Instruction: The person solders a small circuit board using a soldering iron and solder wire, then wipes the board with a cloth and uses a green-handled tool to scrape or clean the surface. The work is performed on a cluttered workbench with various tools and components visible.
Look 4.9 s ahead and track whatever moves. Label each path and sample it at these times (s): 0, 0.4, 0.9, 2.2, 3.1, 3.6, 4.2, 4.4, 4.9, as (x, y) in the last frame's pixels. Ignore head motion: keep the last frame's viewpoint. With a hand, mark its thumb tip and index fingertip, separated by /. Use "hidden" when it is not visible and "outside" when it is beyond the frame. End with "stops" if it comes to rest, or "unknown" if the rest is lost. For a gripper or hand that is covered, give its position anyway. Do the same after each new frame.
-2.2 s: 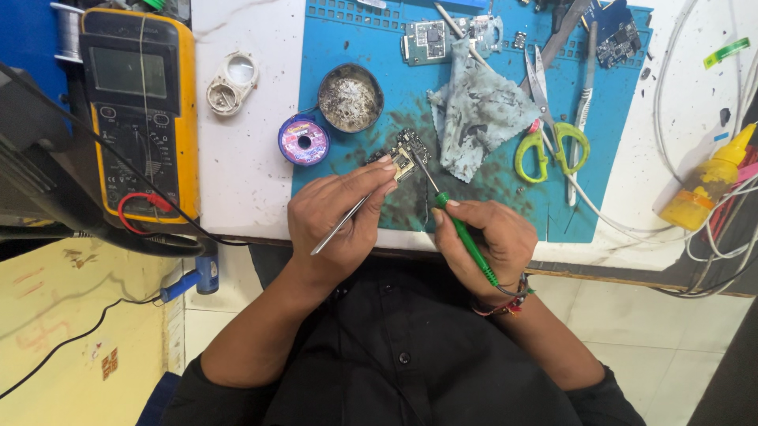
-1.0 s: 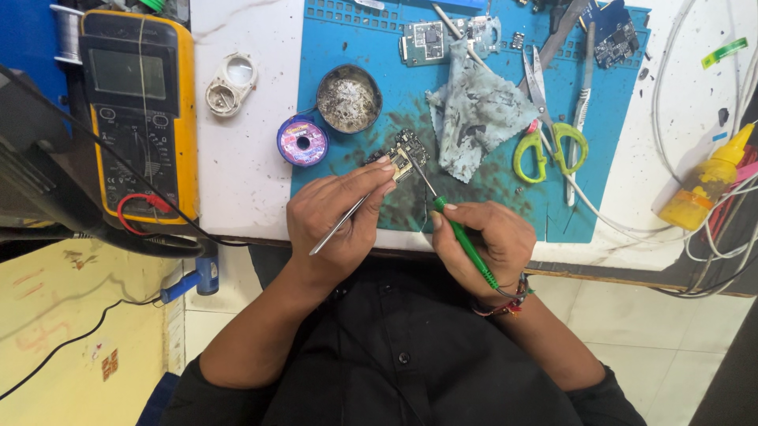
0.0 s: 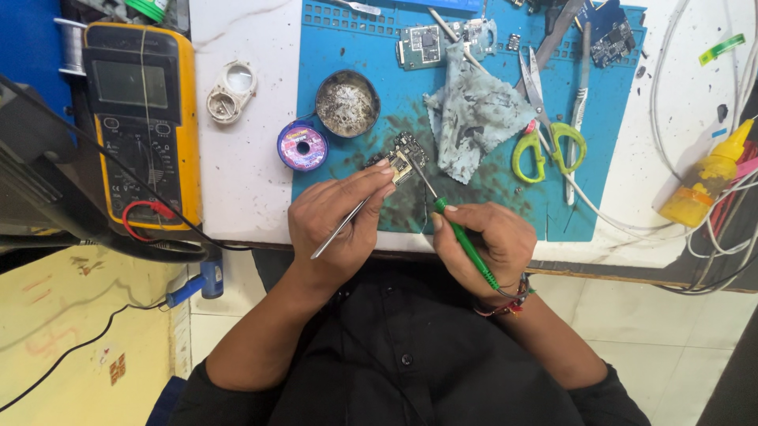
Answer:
green-handled soldering iron: (454, 222) (455, 221) (453, 221) (451, 220) (452, 220) (453, 220) (469, 234) (484, 264) (424, 186)
metal tweezers: (345, 224) (344, 224) (343, 223) (344, 224) (342, 224) (342, 224) (339, 223) (330, 224) (289, 224)
small circuit board: (398, 159) (398, 159) (398, 160) (398, 160) (398, 159) (397, 159) (401, 162) (402, 168) (393, 198)
left hand: (390, 187)/(387, 172) (390, 187)/(387, 172) (390, 186)/(386, 172) (390, 187)/(387, 172) (390, 186)/(387, 171) (388, 186)/(387, 171) (391, 188)/(388, 173) (384, 192)/(377, 176) (327, 206)/(318, 185)
right hand: (438, 215)/(452, 211) (438, 215)/(452, 210) (439, 213)/(452, 208) (437, 215)/(448, 208) (438, 213)/(451, 210) (438, 215)/(451, 210) (455, 221)/(469, 220) (472, 251)/(481, 249) (414, 212)/(394, 173)

